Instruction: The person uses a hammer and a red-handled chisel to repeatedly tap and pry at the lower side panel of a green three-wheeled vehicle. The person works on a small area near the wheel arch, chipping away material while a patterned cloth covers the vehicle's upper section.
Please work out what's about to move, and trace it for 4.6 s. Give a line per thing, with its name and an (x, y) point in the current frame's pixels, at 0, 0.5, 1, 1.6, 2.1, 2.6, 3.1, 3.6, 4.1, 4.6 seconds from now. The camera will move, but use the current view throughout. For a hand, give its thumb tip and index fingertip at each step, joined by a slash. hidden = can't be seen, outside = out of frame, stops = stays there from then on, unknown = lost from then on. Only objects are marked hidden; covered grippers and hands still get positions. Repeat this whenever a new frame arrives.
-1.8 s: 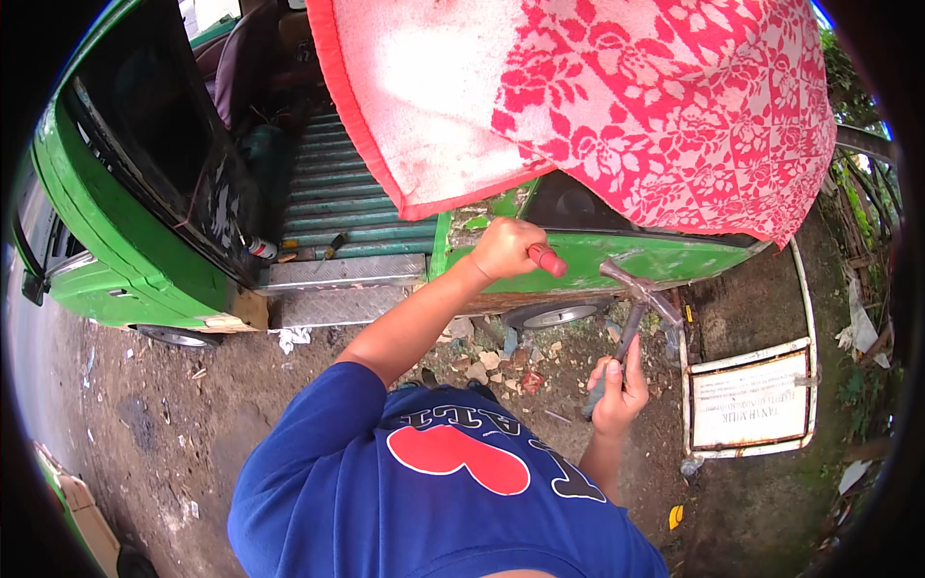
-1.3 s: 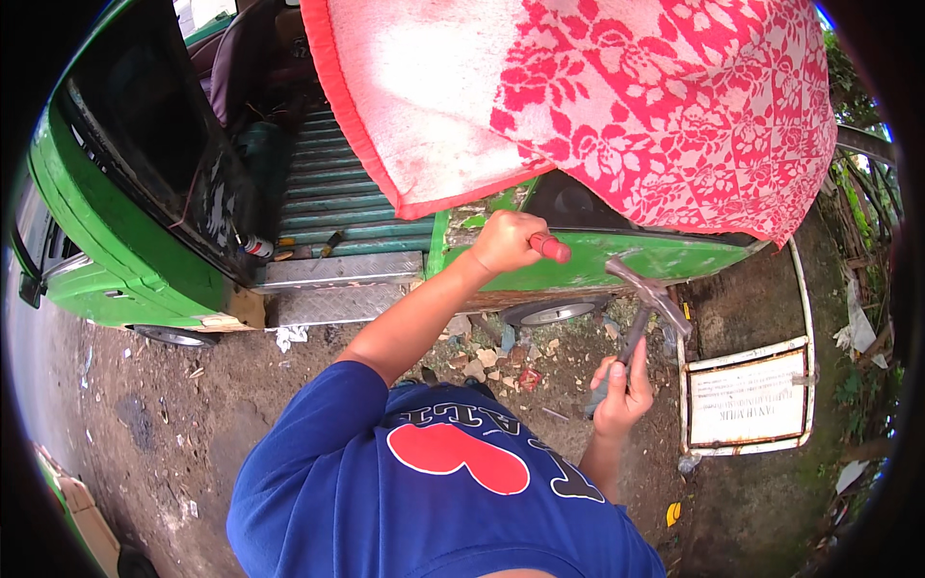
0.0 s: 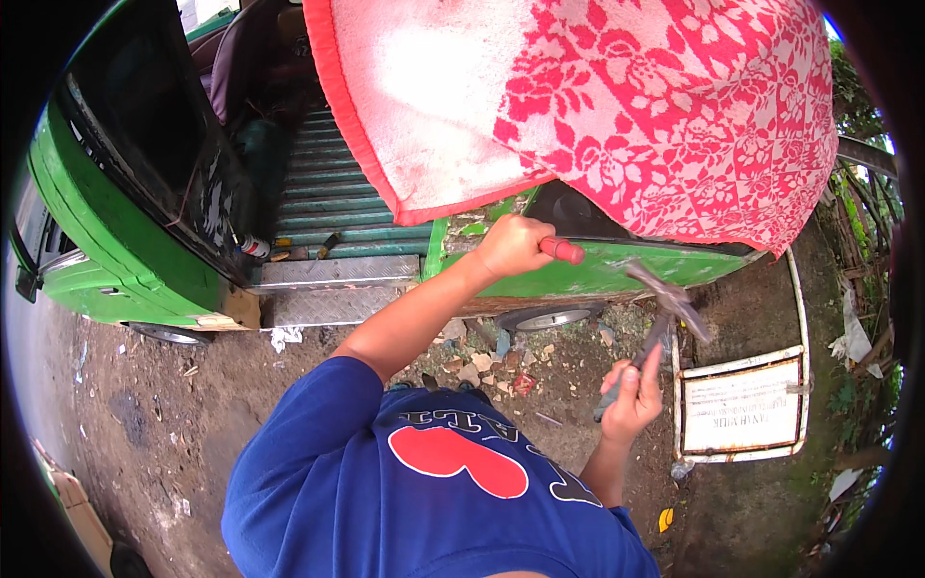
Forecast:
metal hammer with gray grip: (658, 331) (643, 320) (647, 346) (658, 328) (628, 318) (595, 309) (613, 323) (601, 323) (606, 315) (615, 310)
red-handled chisel: (551, 246) (544, 252) (543, 251) (541, 260) (540, 264) (518, 240) (524, 285) (521, 280) (537, 259) (552, 215)
left hand: (554, 252)/(543, 245) (547, 257)/(541, 251) (549, 255)/(540, 249) (541, 262)/(538, 257) (542, 264)/(539, 260) (531, 253)/(520, 250) (532, 287)/(522, 277) (532, 271)/(509, 269) (540, 259)/(536, 255) (557, 221)/(546, 220)
right hand: (628, 366)/(652, 335) (622, 356)/(643, 326) (602, 369)/(623, 338) (628, 364)/(653, 334) (606, 358)/(624, 329) (595, 351)/(602, 320) (598, 364)/(612, 334) (590, 360)/(602, 331) (593, 354)/(605, 324) (600, 350)/(616, 318)

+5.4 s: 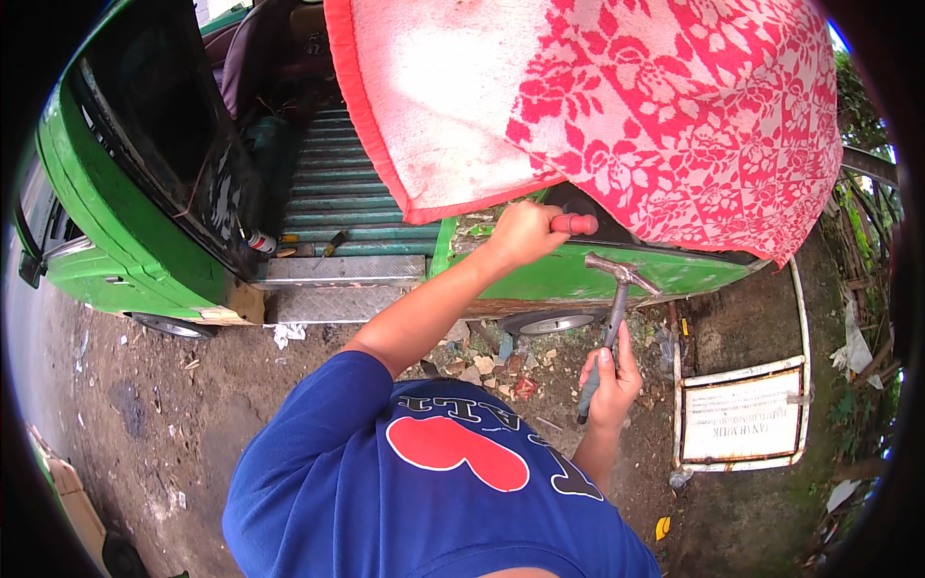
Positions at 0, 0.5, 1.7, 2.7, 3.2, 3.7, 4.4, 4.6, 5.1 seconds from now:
metal hammer with gray grip: (616, 315) (665, 324) (625, 319) (576, 344) (528, 339) (496, 354) (525, 327) (538, 328) (557, 324)
red-handled chisel: (562, 223) (561, 233) (544, 260) (488, 307) (437, 312) (399, 316) (411, 296) (421, 277) (429, 258)
left hand: (563, 233)/(555, 228) (561, 242)/(551, 236) (547, 264)/(542, 258) (503, 299)/(483, 300) (452, 314)/(455, 307) (420, 317)/(420, 309) (439, 290)/(428, 293) (443, 279)/(441, 271) (445, 264)/(450, 257)
right hand: (603, 352)/(617, 322) (631, 356)/(662, 328) (606, 360)/(622, 331) (566, 377)/(578, 351) (512, 374)/(519, 345) (489, 391)/(496, 362) (521, 358)/(518, 349) (534, 364)/(532, 353) (552, 358)/(550, 347)

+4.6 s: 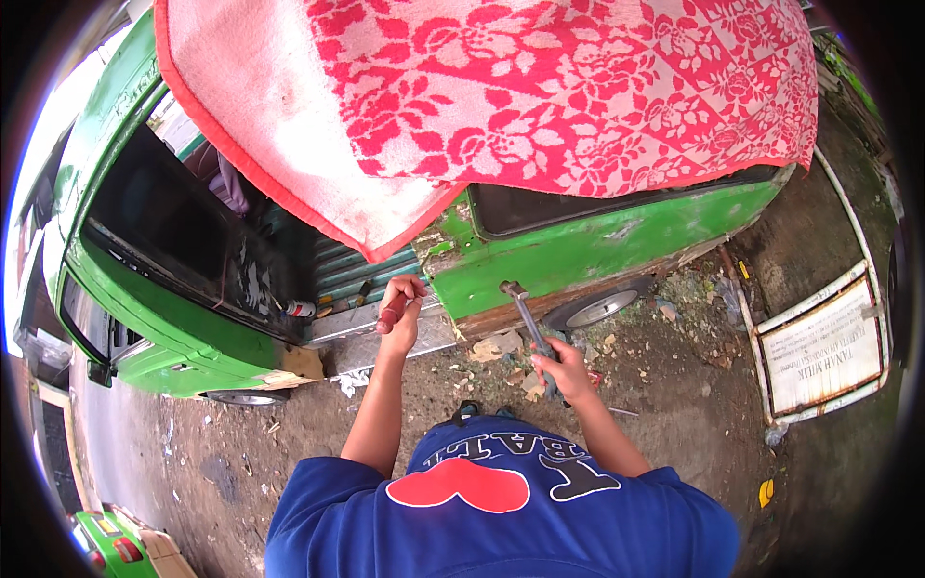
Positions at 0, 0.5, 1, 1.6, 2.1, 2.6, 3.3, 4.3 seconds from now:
metal hammer with gray grip: (530, 324) (552, 313) (552, 309) (539, 312) (549, 312) (544, 318) (543, 322) (543, 329)
red-handled chisel: (396, 306) (393, 289) (403, 279) (408, 282) (414, 273) (379, 251) (399, 261) (393, 278)
left hand: (419, 302)/(410, 297) (412, 289)/(410, 282) (419, 275)/(420, 271) (430, 268)/(431, 269) (437, 278)/(431, 272) (406, 239)/(391, 244) (422, 254)/(411, 238) (424, 261)/(407, 277)
right hand: (534, 360)/(532, 349) (554, 349)/(552, 339) (553, 346)/(550, 334) (544, 345)/(542, 335) (552, 349)/(551, 339) (550, 353)/(548, 341) (550, 357)/(548, 345) (550, 362)/(548, 353)

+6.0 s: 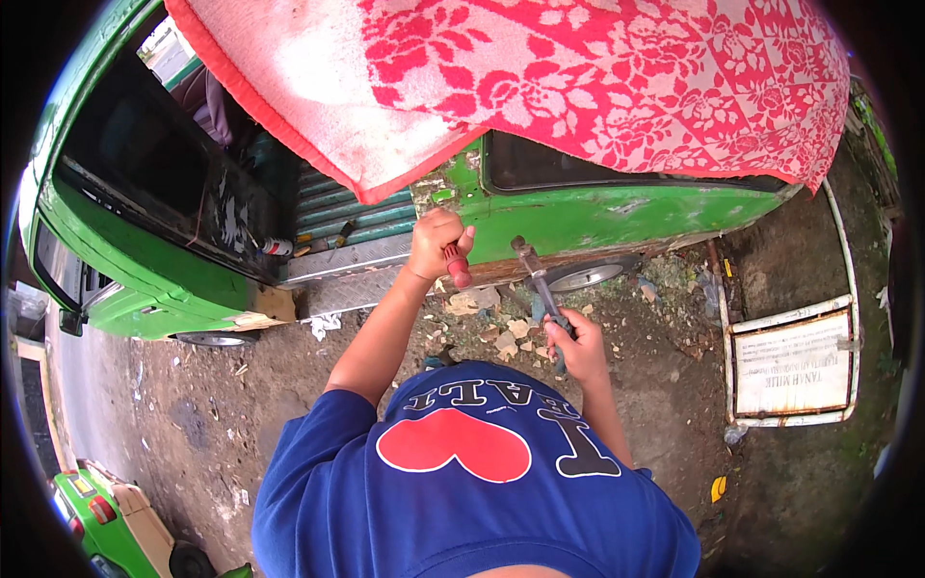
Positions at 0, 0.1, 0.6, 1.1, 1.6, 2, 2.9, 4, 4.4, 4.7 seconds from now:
metal hammer with gray grip: (545, 292) (545, 292) (525, 278) (569, 284) (554, 279) (506, 263) (559, 279) (546, 282) (567, 277) (552, 284)
red-handled chisel: (452, 256) (451, 253) (448, 217) (453, 251) (454, 239) (446, 200) (458, 249) (459, 239) (463, 238) (462, 245)
left hand: (475, 232)/(453, 244) (472, 226)/(451, 239) (463, 189)/(446, 209) (470, 221)/(450, 236) (471, 209)/(453, 224) (460, 193)/(445, 213) (473, 225)/(451, 234) (473, 213)/(451, 226) (476, 217)/(456, 228) (474, 220)/(454, 232)
right hand: (548, 327)/(545, 318) (549, 327)/(544, 317) (539, 312)/(540, 287) (561, 323)/(556, 307) (550, 321)/(547, 304) (531, 314)/(529, 276) (552, 315)/(549, 291) (546, 326)/(553, 287) (562, 316)/(570, 277) (552, 321)/(558, 287)

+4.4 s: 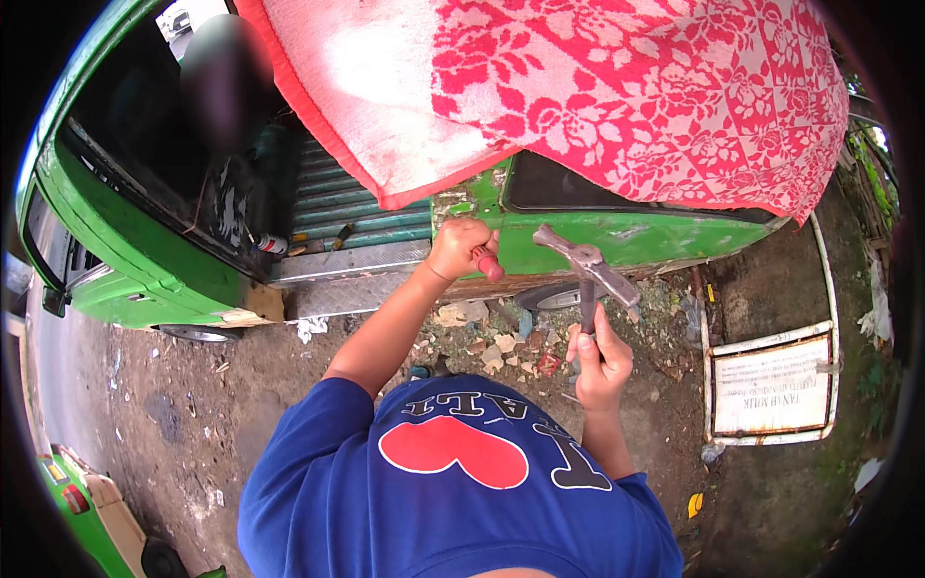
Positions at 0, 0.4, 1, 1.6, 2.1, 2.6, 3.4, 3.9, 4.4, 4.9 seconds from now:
metal hammer with gray grip: (587, 302) (569, 307) (556, 309) (571, 312) (566, 309) (577, 313) (595, 293) (582, 290) (570, 313) (590, 304)
red-handled chisel: (483, 257) (480, 264) (483, 247) (480, 260) (481, 263) (485, 244) (493, 270) (492, 254) (490, 235) (485, 265)
right hand: (579, 337)/(591, 301) (566, 342)/(574, 310) (564, 343)/(570, 311) (568, 348)/(576, 318) (565, 346)/(574, 314) (568, 350)/(579, 319) (588, 335)/(599, 301) (580, 335)/(589, 302) (555, 341)/(561, 313) (585, 342)/(594, 310)

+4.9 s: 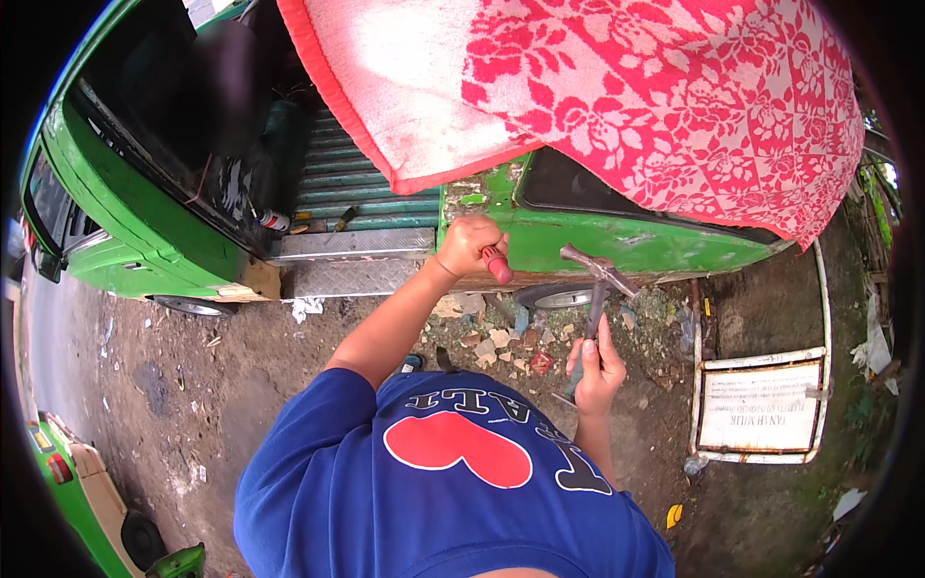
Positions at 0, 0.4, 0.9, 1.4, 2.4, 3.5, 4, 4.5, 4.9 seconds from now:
metal hammer with gray grip: (596, 306) (583, 301) (585, 285) (598, 297) (563, 311) (583, 304) (579, 303) (572, 306) (568, 307)
red-handled chisel: (493, 259) (498, 244) (501, 225) (498, 255) (502, 238) (504, 250) (491, 263) (482, 268) (476, 265)
left hand: (505, 238)/(487, 246) (508, 223)/(490, 234) (512, 213)/(491, 224) (507, 234)/(488, 241) (514, 230)/(498, 234) (514, 241)/(493, 241) (510, 253)/(483, 254) (496, 250)/(474, 253) (490, 244)/(470, 249)
right hand: (587, 344)/(598, 313) (578, 341)/(587, 311) (579, 327)/(591, 293) (588, 337)/(600, 304) (561, 347)/(573, 317) (575, 340)/(586, 310) (573, 340)/(583, 310) (567, 344)/(576, 312) (563, 344)/(571, 315)

